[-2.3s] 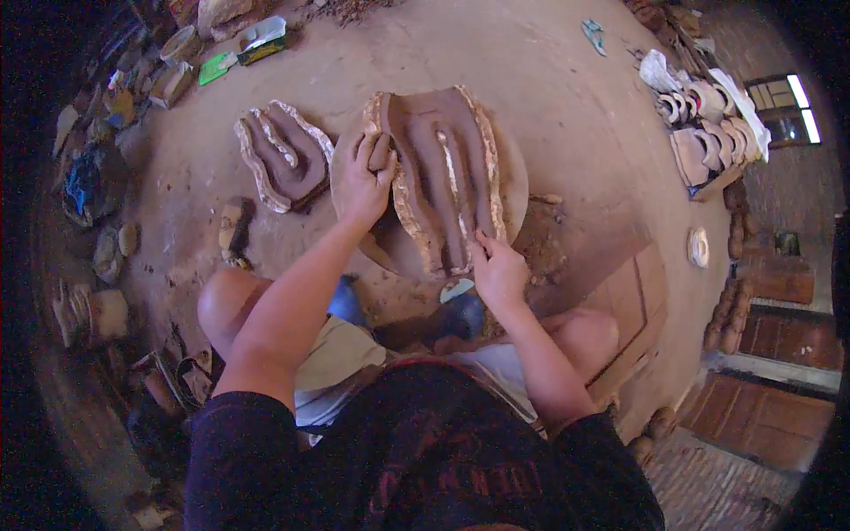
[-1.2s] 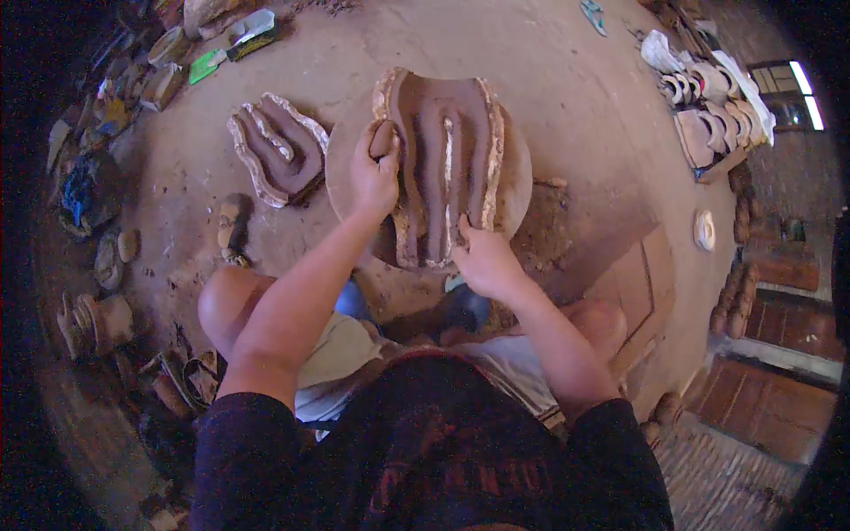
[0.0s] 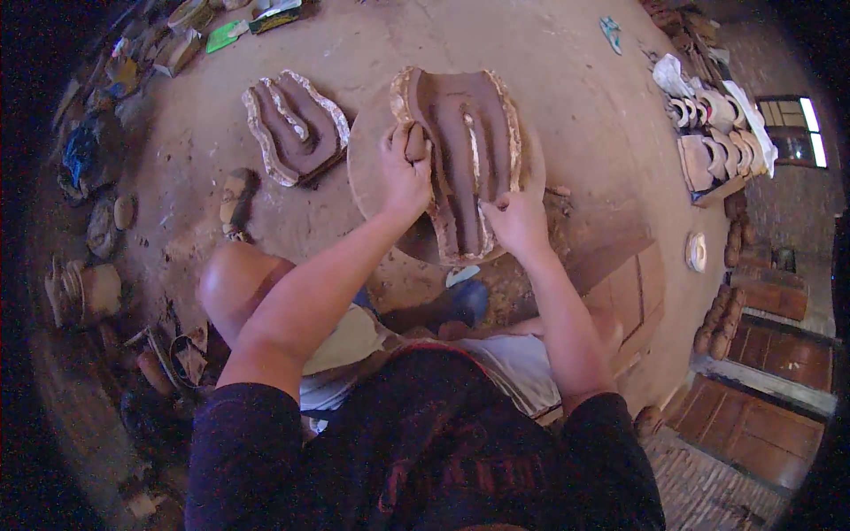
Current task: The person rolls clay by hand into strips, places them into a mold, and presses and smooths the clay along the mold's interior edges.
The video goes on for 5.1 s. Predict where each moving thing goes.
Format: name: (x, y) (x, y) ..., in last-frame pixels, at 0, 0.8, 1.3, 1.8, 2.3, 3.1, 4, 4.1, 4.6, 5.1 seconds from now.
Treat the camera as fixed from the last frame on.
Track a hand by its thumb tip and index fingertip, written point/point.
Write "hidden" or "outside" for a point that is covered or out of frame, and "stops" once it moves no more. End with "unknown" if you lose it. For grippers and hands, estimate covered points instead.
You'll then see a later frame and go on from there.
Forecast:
large clay-lined plaster mold: (460, 157) (460, 157) (460, 157) (460, 157) (488, 160) (474, 152) (512, 224) (512, 224) (487, 176) (477, 158)
round turntable: (446, 174) (446, 174) (446, 174) (446, 174) (464, 171) (454, 177) (445, 175) stops
short roll of brown clay: (414, 142) (413, 137) (415, 136) (410, 130) (438, 102) (548, 307) (489, 315) (488, 306) (398, 160) (417, 155)
left hand: (427, 141)/(413, 122) (427, 140)/(414, 119) (431, 138)/(417, 120) (427, 132)/(413, 117) (466, 112)/(453, 102) (405, 163)/(407, 179) (498, 297)/(482, 306) (503, 298)/(484, 308) (421, 158)/(396, 149) (435, 161)/(407, 138)
right hand: (487, 204)/(498, 210) (508, 152)/(514, 153) (490, 207)/(492, 197) (500, 204)/(498, 168) (478, 264)/(469, 265) (547, 320)/(544, 304) (485, 326)/(494, 305) (490, 312)/(495, 296) (480, 218)/(484, 212) (453, 206)/(461, 205)

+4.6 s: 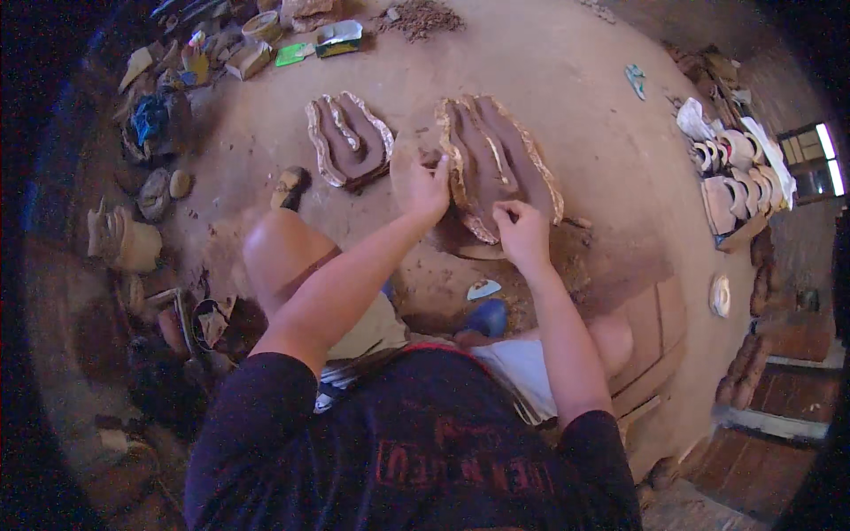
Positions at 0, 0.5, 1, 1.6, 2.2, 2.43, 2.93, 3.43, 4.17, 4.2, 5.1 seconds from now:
short roll of brown clay: (429, 159) (446, 162) (439, 156) (493, 201) (486, 203) (480, 186) (433, 162) (440, 175) (442, 182) (443, 182) (511, 256)
left hand: (448, 156)/(429, 152) (461, 166)/(438, 147) (451, 160)/(440, 149) (489, 184)/(487, 206) (489, 191)/(494, 201) (482, 175)/(490, 185) (447, 151)/(438, 157) (457, 176)/(445, 177) (458, 182)/(450, 184) (459, 182)/(452, 185) (509, 252)/(496, 222)
right hand: (497, 211)/(501, 209) (474, 202)/(482, 205) (479, 224)/(484, 222) (502, 207)/(507, 191) (492, 209)/(493, 192) (480, 191)/(486, 172) (498, 172)/(498, 169) (474, 186)/(477, 180) (478, 175)/(492, 175) (473, 165)/(486, 165) (530, 244)/(508, 245)

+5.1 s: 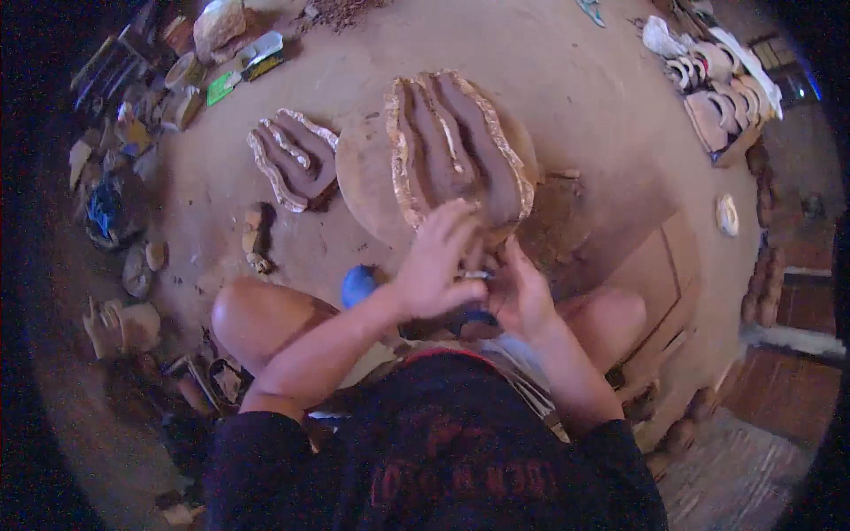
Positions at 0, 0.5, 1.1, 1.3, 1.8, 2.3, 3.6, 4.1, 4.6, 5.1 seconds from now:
large clay-lined plaster mold: (458, 151) (447, 148) (443, 142) (448, 143) (461, 139) stops
short roll of brown clay: (489, 263) (670, 286) hidden hidden hidden hidden (501, 261) (476, 244) (455, 231) (451, 223)
left hand: (484, 264)/(465, 229) (403, 187)/(398, 182) (399, 175)/(388, 166) (399, 174)/(388, 166) (503, 192)/(515, 190) (500, 229)/(518, 201) (477, 241)/(492, 196) (472, 224)/(478, 186) (466, 218)/(450, 235) (460, 222)/(450, 226)
right hand: (508, 243)/(484, 249) (685, 271)/(674, 272) (618, 320)/(623, 329) (619, 317)/(617, 325) (697, 283)/(685, 279) (578, 261)/(540, 185) (541, 244)/(515, 193) (532, 205)/(517, 159) (471, 240)/(474, 215) (472, 237)/(473, 220)

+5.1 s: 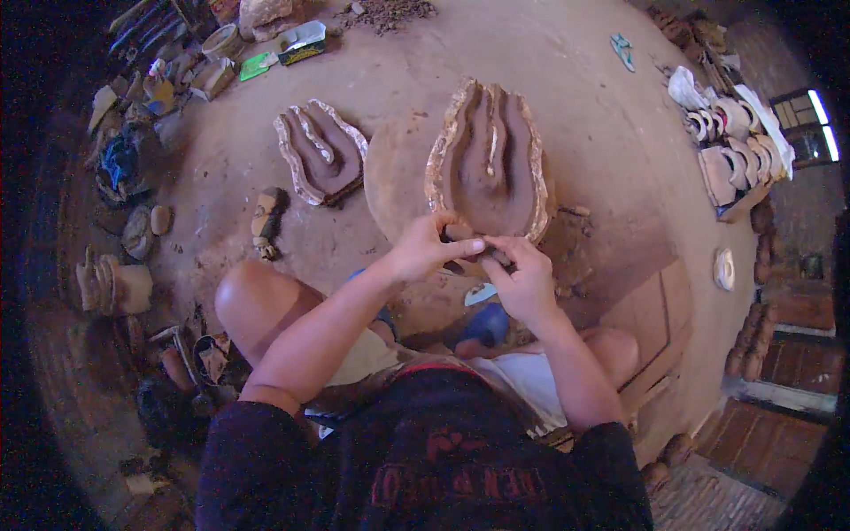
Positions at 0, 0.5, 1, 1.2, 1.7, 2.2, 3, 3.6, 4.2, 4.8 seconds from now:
short roll of brown clay: (471, 240) (391, 183) (429, 196) (436, 204) (439, 201) stops
left hand: (481, 241)/(470, 243) (419, 182)/(412, 185) (453, 206)/(430, 194) (460, 215)/(436, 202) (460, 213)/(436, 199) (459, 211)/(435, 197) (459, 215)/(435, 200) (459, 214)/(434, 197) (455, 212)/(432, 195) (452, 207)/(432, 191)
right hand: (489, 257)/(492, 241) (518, 231)/(522, 207) (514, 216)/(545, 170) (517, 203)/(545, 160) (518, 188)/(539, 167) (512, 171)/(534, 169) (515, 209)/(563, 171) (505, 255)/(517, 197) (504, 248)/(523, 193) (488, 259)/(498, 200)

